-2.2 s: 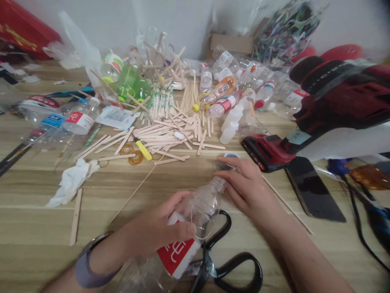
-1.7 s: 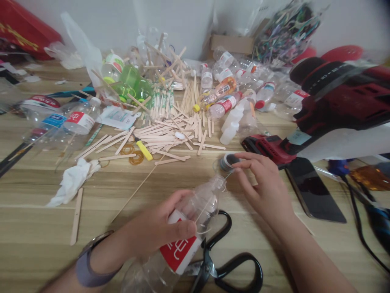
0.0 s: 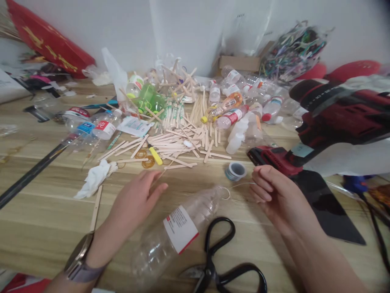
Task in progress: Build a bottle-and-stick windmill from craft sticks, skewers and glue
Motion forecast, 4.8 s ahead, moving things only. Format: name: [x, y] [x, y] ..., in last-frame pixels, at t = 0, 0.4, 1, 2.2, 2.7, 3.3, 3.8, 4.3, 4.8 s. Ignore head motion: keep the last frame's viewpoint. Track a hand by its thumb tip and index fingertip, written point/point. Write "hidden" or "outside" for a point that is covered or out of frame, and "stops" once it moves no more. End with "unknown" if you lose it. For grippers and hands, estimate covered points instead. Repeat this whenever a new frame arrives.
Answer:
clear plastic bottle with red and white label: [178, 230] [178, 230] [178, 230] [178, 230] [178, 230] [173, 231] [147, 233] [135, 233] [124, 239]
skewer with white cap and craft-stick blades: [163, 172] [158, 177] [180, 193] [211, 205] [221, 220] [237, 230] [227, 233] [233, 196] [238, 186]
thin white string: [239, 186] [236, 186] [225, 191] hidden hidden [230, 187] [214, 190] hidden hidden
left hand: [165, 185]/[163, 176] [155, 180]/[153, 190] [188, 189]/[184, 204] [206, 215]/[209, 228] [205, 230]/[205, 246] [180, 240]/[182, 190] [144, 246]/[163, 201] [128, 244]/[156, 203] [115, 250]/[148, 205]
right hand: [255, 166]/[260, 178] [244, 172]/[245, 178] [226, 187]/[227, 194] [238, 174]/[231, 179] [249, 171]/[244, 172] [252, 170]/[250, 171] [247, 172]/[245, 173] [274, 159]/[277, 162] [280, 165]/[283, 164]

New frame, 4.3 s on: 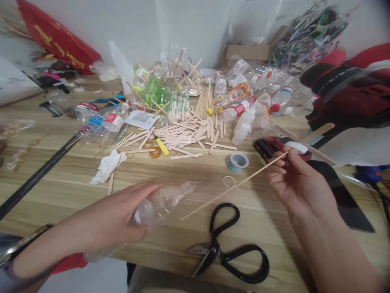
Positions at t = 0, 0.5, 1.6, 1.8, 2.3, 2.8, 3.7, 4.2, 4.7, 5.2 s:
clear plastic bottle with red and white label: [146, 213] [137, 218] [132, 222] [130, 222] [144, 221] [170, 208] stops
skewer with white cap and craft-stick blades: [239, 184] [244, 175] [239, 175] [236, 176] [217, 183] [206, 190] [214, 190] [214, 191] [208, 188] [209, 189]
left hand: [140, 221]/[164, 188] [129, 226]/[157, 190] [125, 230]/[153, 194] [125, 229]/[152, 193] [146, 228]/[164, 189] [182, 210]/[190, 185] [187, 202]/[195, 190] stops
right hand: [281, 147]/[285, 149] [287, 153]/[291, 151] [279, 156]/[283, 153] [278, 156]/[281, 154] [250, 153]/[252, 157] [225, 170]/[226, 170] [224, 169]/[233, 171] stops

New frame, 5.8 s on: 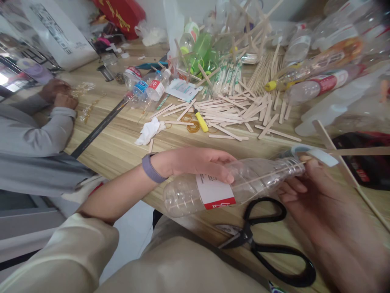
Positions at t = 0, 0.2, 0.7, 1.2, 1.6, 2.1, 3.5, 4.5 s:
clear plastic bottle with red and white label: [225, 185] [229, 185] [243, 190] [233, 192] [225, 199] [199, 193] [208, 186] [208, 186]
skewer with white cap and craft-stick blades: [262, 177] [263, 183] [249, 179] [247, 180] [247, 186] [241, 181] [250, 177] [235, 177]
thin white string: hidden hidden hidden hidden hidden hidden [264, 167] [248, 179]
left hand: [240, 185]/[243, 174] [238, 187]/[245, 175] [232, 180]/[244, 171] [227, 181]/[237, 173] [221, 191]/[232, 180] [195, 191]/[212, 169] [264, 175]/[248, 178] [243, 173]/[235, 180]
right hand: [304, 159]/[304, 165] [294, 160]/[298, 169] [286, 167]/[275, 164] [300, 162]/[285, 164] [305, 159]/[288, 162] [296, 157]/[283, 162] [281, 154]/[269, 168] [255, 184]/[252, 192]

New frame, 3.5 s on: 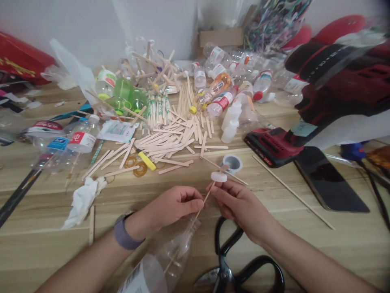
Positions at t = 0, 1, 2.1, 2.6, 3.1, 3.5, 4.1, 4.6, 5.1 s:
skewer with white cap and craft-stick blades: [199, 213] [190, 214] [191, 222] [204, 217] [196, 234] [196, 226] [203, 227] stops
thin white string: [206, 195] [201, 210] [197, 215] [203, 217] [200, 214] [206, 212] [211, 183] stops
left hand: [208, 204]/[200, 211] [194, 208]/[192, 215] [195, 214]/[193, 222] [199, 222]/[201, 231] [204, 221]/[198, 233] [200, 218]/[194, 229] [208, 224]/[201, 238] [208, 225]/[200, 233] [206, 226]/[198, 235]
right hand: [209, 184]/[210, 193] [207, 213]/[208, 223] [213, 222]/[204, 232] [205, 208]/[197, 217] [203, 211]/[196, 209] [214, 204]/[219, 221] [203, 212]/[191, 211] [199, 214]/[192, 213] [201, 213]/[201, 219]

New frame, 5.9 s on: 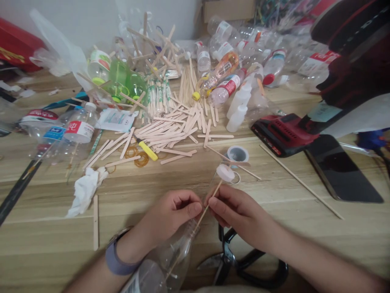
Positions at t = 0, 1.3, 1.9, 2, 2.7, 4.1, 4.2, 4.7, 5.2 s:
skewer with white cap and craft-stick blades: [202, 215] [196, 210] [200, 207] [199, 208] [196, 211] stops
left hand: [205, 205]/[198, 215] [203, 203]/[197, 210] [205, 204]/[196, 212] [207, 205]/[197, 212] [199, 206]/[197, 213] [201, 202]/[199, 213] [201, 203]/[199, 213] [199, 206]/[189, 213] [200, 215]/[193, 214]
right hand: [206, 197]/[211, 213] [208, 208]/[204, 215] [206, 217]/[204, 227] [206, 215]/[203, 224] [209, 216]/[203, 222] [212, 217]/[205, 225] [213, 218]/[206, 227] [221, 220]/[206, 229] [215, 218]/[207, 234]

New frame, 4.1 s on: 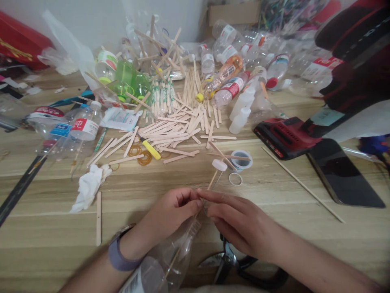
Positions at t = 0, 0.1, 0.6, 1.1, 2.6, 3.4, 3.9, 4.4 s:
left hand: [204, 201]/[201, 212] [204, 202]/[201, 212] [201, 205]/[192, 211] [203, 214]/[196, 213] [202, 211]/[202, 220] [199, 212]/[201, 220] [196, 212]/[196, 220] [197, 216]/[199, 222]
right hand: [215, 216]/[208, 224] [215, 217]/[208, 225] [224, 220]/[208, 227] [218, 217]/[210, 232] [208, 209]/[197, 207] [212, 219]/[206, 222] [210, 210]/[207, 219] [209, 210]/[204, 217]

